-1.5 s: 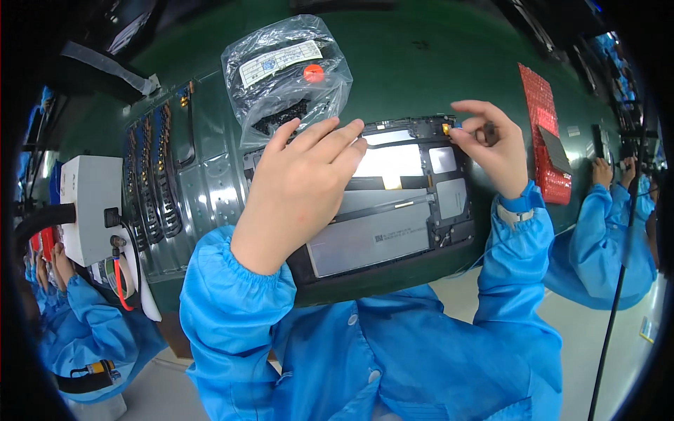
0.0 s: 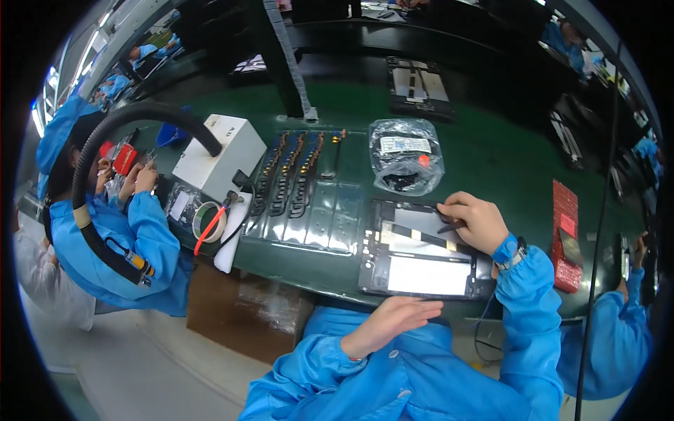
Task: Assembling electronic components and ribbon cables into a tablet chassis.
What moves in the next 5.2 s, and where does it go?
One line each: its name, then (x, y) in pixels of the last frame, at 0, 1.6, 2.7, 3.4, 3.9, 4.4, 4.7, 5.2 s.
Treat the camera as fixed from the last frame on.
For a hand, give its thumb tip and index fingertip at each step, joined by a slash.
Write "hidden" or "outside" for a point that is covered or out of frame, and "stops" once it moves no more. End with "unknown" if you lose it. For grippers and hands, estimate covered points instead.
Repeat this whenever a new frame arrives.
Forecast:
open tablet chassis: (423, 250) (522, 247) (429, 248) (478, 91) (460, 95) (427, 92) stops
black foam pad: (425, 259) (425, 259) (427, 257) (476, 102) (458, 105) (424, 104) stops
black tweezers: (451, 219) hidden (501, 250) hidden hidden (497, 132) (476, 184) (398, 230)
small clear bag of cables with white label: (184, 203) (184, 203) (184, 203) (184, 203) (184, 203) (182, 203) (164, 206) (184, 210)
left hand: (419, 302)/(435, 300) (461, 297)/(493, 255) (361, 290)/(350, 260) (384, 295)/(390, 267) (211, 239)/(209, 231) (205, 194)/(205, 195) (183, 204)/(176, 199) (183, 241)/(181, 242)
right hand: (456, 220)/(440, 208) (519, 142)/(511, 128) (495, 256)/(502, 231) (522, 109)/(519, 114) (498, 102)/(497, 110) (481, 131)/(477, 119) (456, 184)/(442, 168) (383, 228)/(373, 224)

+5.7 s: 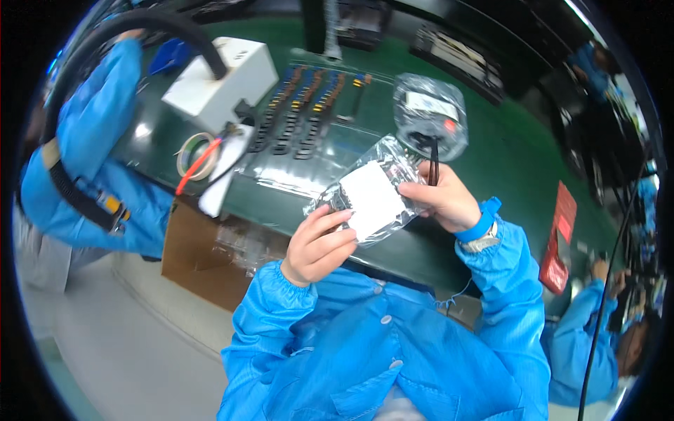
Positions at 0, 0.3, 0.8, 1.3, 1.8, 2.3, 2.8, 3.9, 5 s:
black tweezers: (434, 164) (470, 192) (508, 160) (499, 166) (455, 204) (462, 191) (486, 173) (453, 203) (460, 216)
small clear bag of cables with white label: (369, 196) (420, 223) (421, 227) (420, 226) (428, 224) (426, 226) (422, 233) (407, 232) (407, 232)
thin black connector cable: hidden hidden hidden hidden (448, 204) (458, 201) (463, 194) (496, 163) (496, 163)
thin black connector cable: hidden hidden hidden hidden hidden hidden hidden (447, 197) (479, 164)
left hand: (346, 248)/(353, 240) (399, 276)/(414, 266) (406, 249)/(419, 240) (403, 246)/(415, 236) (440, 235)/(457, 213) (438, 236)/(453, 212) (434, 235)/(450, 215) (426, 233)/(441, 209) (411, 238)/(433, 213)
right hand: (399, 185)/(396, 185) (447, 200)/(445, 192) (512, 164)/(512, 148) (504, 165)/(504, 148) (454, 202)/(447, 190) (457, 195)/(457, 187) (475, 180)/(476, 176) (463, 188)/(447, 177) (467, 198)/(456, 180)

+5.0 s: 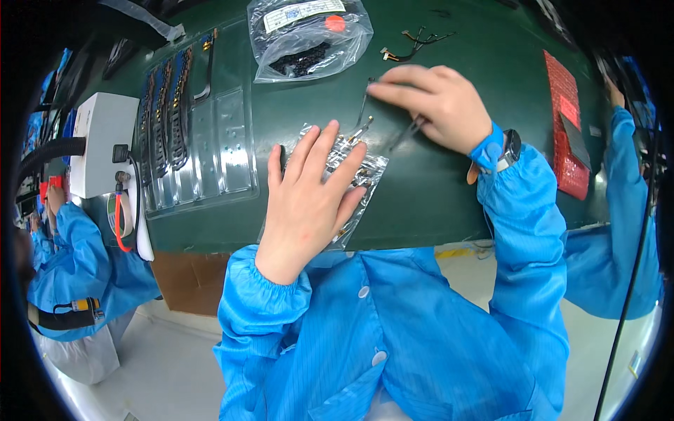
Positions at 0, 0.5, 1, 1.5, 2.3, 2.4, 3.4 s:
black tweezers: (406, 134) (417, 127) (405, 126) (422, 88) (405, 126) (406, 124) (386, 137)
thin black connector cable: (364, 103) (369, 71) (377, 71) stops
thin black connector cable: (360, 132) (360, 132) (367, 94) (351, 69) stops
thin black connector cable: hidden hidden (349, 127) (349, 127) (362, 95) (364, 93) (384, 70)
thin black connector cable: hidden hidden hidden hidden (351, 138) (351, 138) (344, 114)
right hand: (410, 104)/(376, 88) (415, 94)/(382, 69) (416, 105)/(393, 85) (438, 74)/(421, 52) (402, 108)/(388, 82) (404, 105)/(390, 79) (382, 128)/(376, 106)

